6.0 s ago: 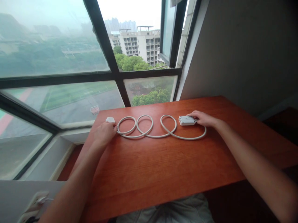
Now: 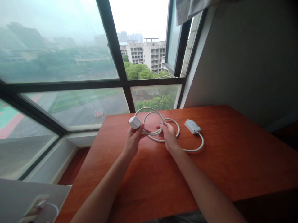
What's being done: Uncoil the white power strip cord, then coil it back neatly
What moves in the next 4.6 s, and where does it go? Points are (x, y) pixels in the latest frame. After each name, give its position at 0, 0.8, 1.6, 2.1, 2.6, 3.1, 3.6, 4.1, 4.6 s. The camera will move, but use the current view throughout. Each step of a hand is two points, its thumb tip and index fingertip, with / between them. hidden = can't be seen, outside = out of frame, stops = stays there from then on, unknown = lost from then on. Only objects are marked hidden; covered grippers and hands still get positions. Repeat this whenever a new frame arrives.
white power strip with cord: (162, 129) (162, 134) (163, 135) (159, 133) (157, 133) (159, 133) (157, 137) (155, 136) (150, 132)
left hand: (143, 126)/(143, 126) (146, 130)/(145, 129) (147, 129)/(146, 128) (141, 126)/(135, 131) (134, 125)/(129, 128) (140, 130)/(138, 130) (136, 129)/(136, 128) (131, 128)/(132, 126) (123, 124)/(125, 122)
right hand: (160, 125)/(160, 124) (161, 126)/(159, 122) (162, 123)/(159, 125) (161, 127)/(158, 128) (166, 125)/(165, 125) (155, 129)/(152, 128) (140, 151)/(140, 154) (138, 154)/(144, 160) (155, 127)/(154, 134)

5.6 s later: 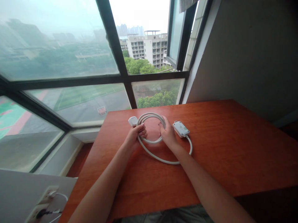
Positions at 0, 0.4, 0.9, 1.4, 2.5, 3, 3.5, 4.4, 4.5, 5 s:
white power strip with cord: (160, 138) (162, 139) (163, 141) (155, 135) (155, 136) (153, 138) (151, 138) stops
left hand: (145, 125)/(142, 126) (146, 123)/(145, 126) (145, 122)/(146, 127) (135, 120)/(135, 122) (147, 128)/(148, 129) (145, 125)/(148, 129) (147, 127)/(143, 130) (149, 128)/(148, 130) (147, 127)/(146, 130) (146, 126)/(146, 128)
right hand: (160, 125)/(160, 117) (163, 126)/(159, 117) (164, 127)/(156, 116) (171, 127)/(176, 120) (151, 135)/(140, 138) (152, 140)/(142, 145) (166, 123)/(163, 117) (160, 128)/(155, 118) (157, 126)/(155, 123) (158, 123)/(157, 126)

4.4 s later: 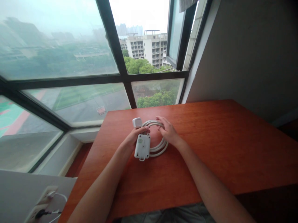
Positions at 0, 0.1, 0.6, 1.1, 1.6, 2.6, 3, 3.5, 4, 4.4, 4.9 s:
white power strip with cord: (149, 139) (149, 139) (149, 138) (151, 139) (152, 139) (152, 138) (153, 136) stops
right hand: (160, 128)/(155, 118) (157, 126)/(155, 122) (158, 123)/(157, 126) (158, 122)/(159, 129) (159, 124)/(161, 129) (147, 151)/(151, 136) (160, 146)/(153, 132) (158, 143)/(154, 127) (152, 141)/(154, 131) (151, 145)/(152, 135) (152, 144)/(158, 124)

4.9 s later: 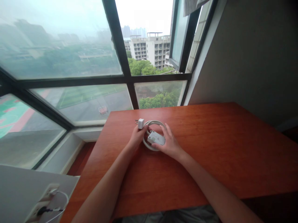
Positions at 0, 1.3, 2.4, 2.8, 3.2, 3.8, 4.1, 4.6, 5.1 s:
left hand: (149, 125)/(149, 129) (142, 123)/(146, 126) (151, 128)/(149, 124) (150, 128)/(149, 126) (150, 129)/(148, 124) (149, 130)/(148, 123) (147, 129)/(148, 122) (148, 130)/(144, 130) (147, 130)/(146, 134)
right hand: (154, 145)/(160, 125) (155, 146)/(156, 131) (154, 146)/(155, 132) (153, 146)/(154, 131) (154, 146)/(155, 133) (154, 145)/(155, 130) (157, 140)/(159, 126) (163, 131)/(163, 127) (163, 131)/(162, 129)

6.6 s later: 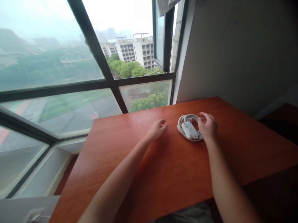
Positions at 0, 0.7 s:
left hand: (166, 125)/(166, 122) (174, 133)/(175, 127)
right hand: (200, 119)/(199, 114) (184, 122)/(189, 117)

